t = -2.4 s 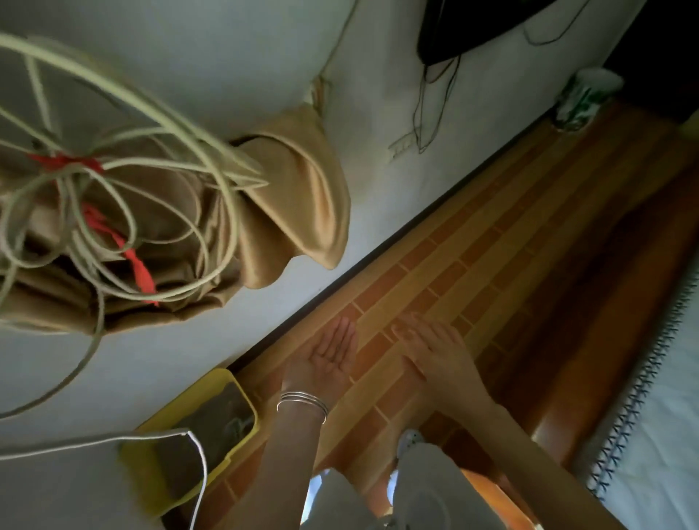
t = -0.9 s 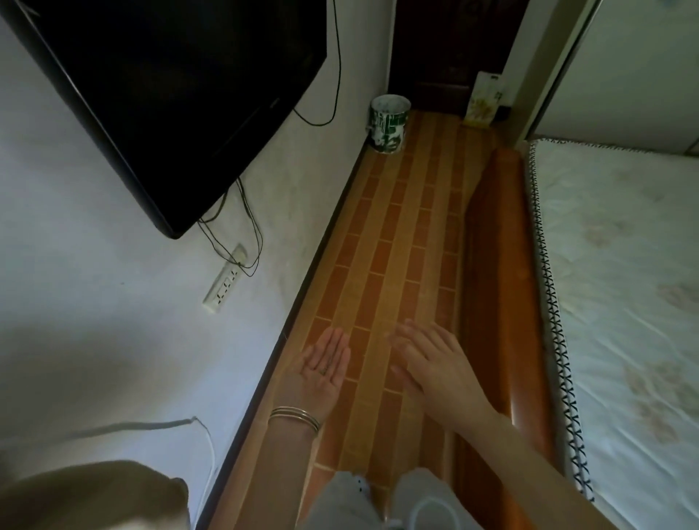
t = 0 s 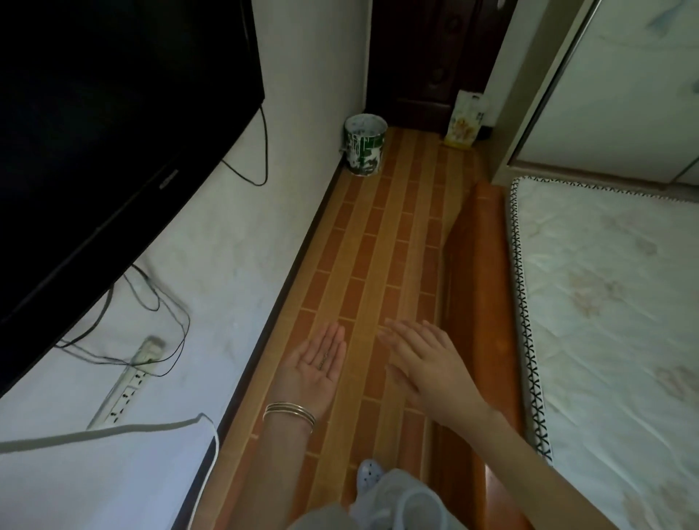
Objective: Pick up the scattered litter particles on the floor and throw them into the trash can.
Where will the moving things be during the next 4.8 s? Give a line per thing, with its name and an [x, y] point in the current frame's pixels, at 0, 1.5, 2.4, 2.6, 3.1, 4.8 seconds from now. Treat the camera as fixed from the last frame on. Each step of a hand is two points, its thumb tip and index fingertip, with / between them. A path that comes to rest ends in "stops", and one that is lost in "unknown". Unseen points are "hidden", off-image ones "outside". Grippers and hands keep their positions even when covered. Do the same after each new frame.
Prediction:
small bunch of litter particles: [319, 366] [358, 162] [391, 101] [389, 92] [381, 60] [375, 33]
left hand: [314, 342]/[338, 331] [357, 151]/[369, 146] [387, 95]/[398, 86] [386, 89]/[396, 78] [380, 53]/[387, 49] [376, 38]/[386, 33]
right hand: [389, 366]/[380, 333] [398, 161]/[396, 148] [426, 101]/[421, 91] [423, 97]/[418, 88] [412, 57]/[409, 51] [398, 30]/[396, 25]

